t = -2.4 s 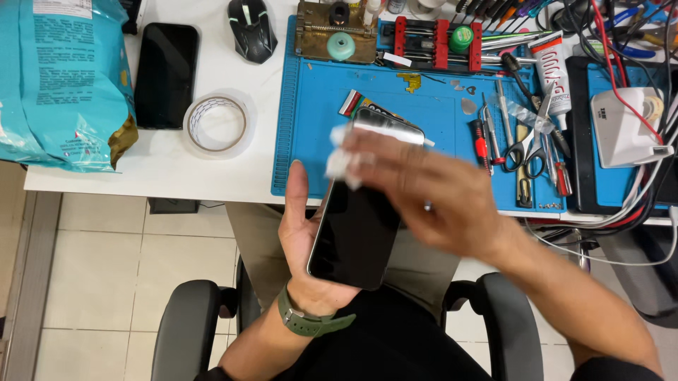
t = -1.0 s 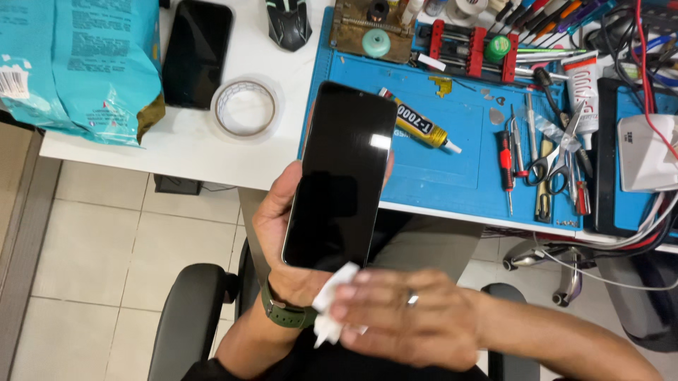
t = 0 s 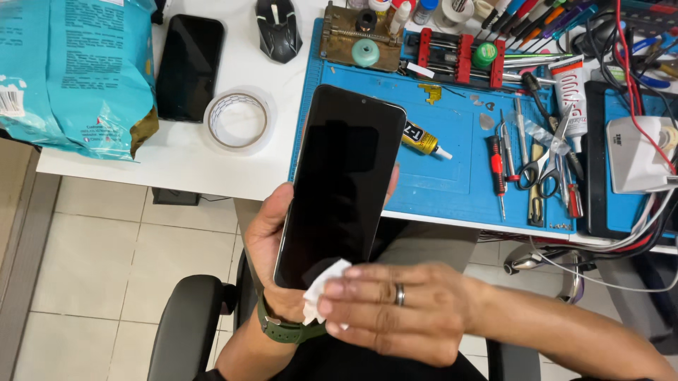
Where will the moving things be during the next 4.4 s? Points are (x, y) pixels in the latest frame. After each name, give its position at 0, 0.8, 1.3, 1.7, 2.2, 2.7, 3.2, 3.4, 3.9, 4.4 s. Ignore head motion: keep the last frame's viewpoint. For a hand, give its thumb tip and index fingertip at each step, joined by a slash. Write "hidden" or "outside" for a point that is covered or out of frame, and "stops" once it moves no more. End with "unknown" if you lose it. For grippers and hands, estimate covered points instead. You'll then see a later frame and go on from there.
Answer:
smartphone with pale green frame: (340, 190) (354, 231) (383, 205) (379, 202) (370, 193) (364, 181) (360, 169) (355, 178) (343, 185) (339, 163)
crumpled white tissue: (323, 291) (402, 163) (321, 240) (304, 275) (284, 302) (307, 217) (327, 187) (336, 221) (365, 187) (301, 322)
left hand: (286, 193)/(345, 175) (305, 244)/(336, 166) (306, 211)/(348, 222) (293, 192)/(339, 237) (292, 169)/(336, 206) (294, 171)/(345, 155) (294, 166)/(340, 148) (305, 165)/(343, 131) (307, 171)/(344, 132) (299, 154)/(317, 115)
right hand: (368, 324)/(334, 313) (405, 242)/(395, 219) (381, 310)/(333, 282) (355, 317)/(317, 290) (349, 348)/(296, 324) (355, 258)/(318, 255) (364, 226)/(329, 228) (395, 262)/(351, 257) (408, 229)/(372, 224) (344, 344)/(316, 329)

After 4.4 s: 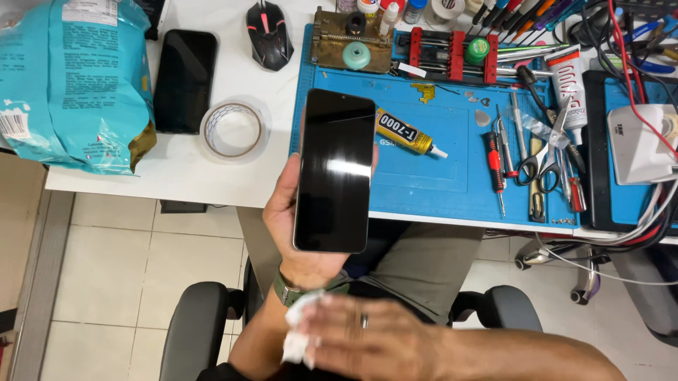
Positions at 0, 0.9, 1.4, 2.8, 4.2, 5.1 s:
smartphone with pale green frame: (335, 171) (365, 198) (349, 192) (389, 213) (320, 161) (378, 251)
crumpled white tissue: (301, 329) (305, 324) (305, 333) (381, 110) (405, 229) (481, 156)
left hand: (294, 165)/(311, 125) (308, 178)/(355, 167) (290, 177)/(348, 150) (339, 174)/(389, 148) (269, 170)/(335, 105) (326, 269)/(381, 201)
right hand: (343, 350)/(316, 336) (365, 343)/(316, 335) (358, 355)/(322, 341) (407, 159)/(376, 144) (425, 272)/(415, 261) (485, 135)/(564, 24)

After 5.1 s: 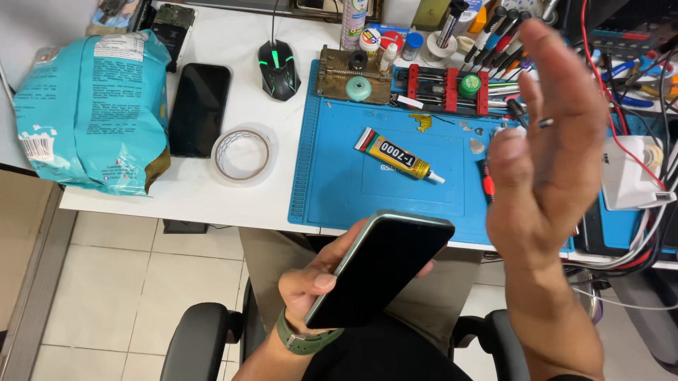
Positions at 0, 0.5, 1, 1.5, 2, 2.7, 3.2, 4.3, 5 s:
smartphone with pale green frame: (379, 270) (392, 292) (408, 288) (417, 320) (426, 341) (436, 330) (435, 308) (386, 286) (389, 254)
crumpled white tissue: (477, 182) (513, 146) stops
yellow T-7000 glue tube: (395, 155) (395, 155) (396, 153) (428, 150) stops
left hand: (330, 287)/(382, 222) (348, 304)/(409, 241) (379, 317)/(416, 245) (398, 308)/(453, 272) (404, 336)/(458, 316) outside/(440, 323) (431, 338)/(435, 300) (408, 306)/(406, 297) (391, 264)/(406, 244)
right hand: (477, 164)/(540, 73) (577, 151)/(535, 199) (418, 184)/(425, 160) (496, 303)/(481, 221) (470, 327)/(459, 305) (452, 310)/(437, 296) (455, 297)/(442, 273) (455, 286)/(443, 248) (441, 287)/(456, 260)

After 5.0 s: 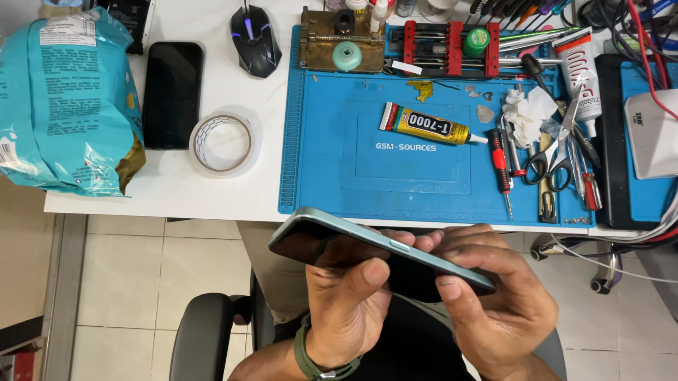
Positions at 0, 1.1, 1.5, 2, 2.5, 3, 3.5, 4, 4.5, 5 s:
smartphone with pale green frame: (379, 254) (416, 288) (409, 288) (414, 296) (415, 336) (414, 343) (404, 342) (401, 188) (399, 179) (399, 179)
yellow T-7000 glue tube: (428, 125) (428, 125) (428, 125) (428, 125) (428, 125) (428, 125) (428, 125) (600, 116) (504, 210) (493, 213)
small white glue cap: (479, 140) (479, 140) (479, 140) (479, 140) (479, 140) (479, 140) (498, 156) (518, 173) (417, 202) (379, 154)
left hand: (380, 270)/(397, 244) (418, 306)/(407, 280) (416, 309)/(392, 271) (376, 277)/(401, 257) (405, 316)/(410, 302) (415, 349)/(416, 310) (391, 308)/(408, 293) (397, 163)/(379, 141) (411, 215)/(412, 200) (391, 190)/(392, 210)
right hand: (440, 287)/(457, 255) (426, 277)/(434, 251) (445, 281)/(455, 249) (441, 279)/(451, 252) (447, 313)/(439, 286) (441, 325)/(438, 297) (447, 156)/(450, 120) (527, 139)/(547, 130) (467, 210)/(450, 190) (452, 215)/(443, 193)

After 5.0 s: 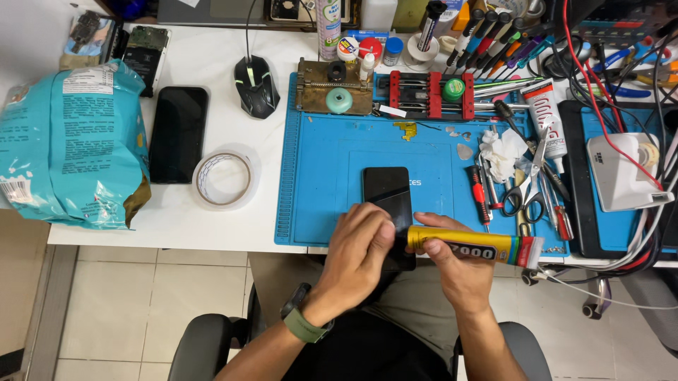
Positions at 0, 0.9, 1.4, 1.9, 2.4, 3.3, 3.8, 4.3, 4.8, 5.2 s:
smartphone with pale green frame: (389, 212) (387, 222) (434, 274) (440, 294) (443, 299) (441, 306) (437, 308) (441, 311) (436, 313) (436, 314)
yellow T-7000 glue tube: (471, 247) (469, 249) (514, 360) (471, 372) (468, 374) (492, 375) (481, 377) (511, 376) (500, 379) (527, 375)
small white glue cap: (367, 191) (313, 123) stops
left hand: (380, 225)/(382, 243) (403, 224)/(365, 181) (433, 291)/(427, 261) (444, 314)/(438, 282) (446, 316)/(439, 289) (442, 322)/(439, 295) (443, 325)/(435, 297) (446, 325)/(439, 301) (445, 327)/(435, 301) (444, 327)/(434, 302)
right hand: (437, 247)/(429, 227) (446, 235)/(452, 207) (509, 331)/(481, 304) outside/(477, 333) outside/(472, 335) (473, 380)/(491, 335) (477, 378)/(489, 337) outside/(509, 333) (499, 380)/(512, 336) (508, 377)/(523, 333)

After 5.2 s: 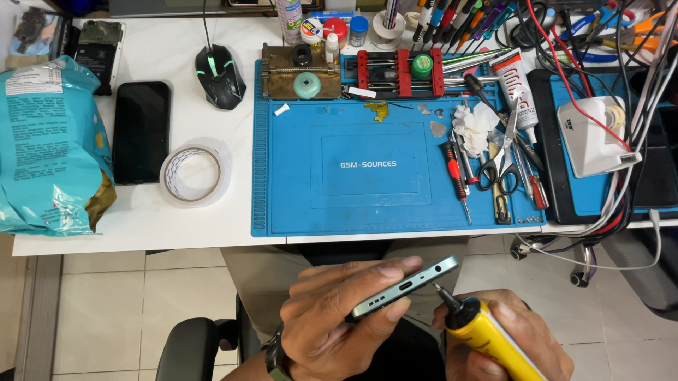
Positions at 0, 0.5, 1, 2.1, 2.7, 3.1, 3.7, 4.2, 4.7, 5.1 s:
smartphone with pale green frame: (403, 289) (398, 289) (395, 290) (395, 292) (393, 293) (390, 254) (418, 237) (439, 222) (441, 227) (443, 229)
yellow T-7000 glue tube: (496, 341) (479, 345) (499, 338) (507, 337) (507, 338) (539, 300) (572, 234) (505, 289) (452, 333) (437, 330)
left hand: (409, 301)/(398, 277) (404, 302)/(392, 278) (400, 301)/(390, 277) (399, 302)/(388, 279) (399, 305)/(387, 280) (338, 255)/(320, 239) (358, 253)/(340, 210) (388, 264)/(378, 226) (389, 273)/(389, 244) (386, 278)/(387, 245)
right hand: (481, 345)/(494, 301) (475, 346)/(491, 302) (495, 339)/(503, 301) (504, 329)/(504, 299) (504, 333)/(515, 298) (526, 285)/(575, 251) (540, 213)/(603, 177) unknown

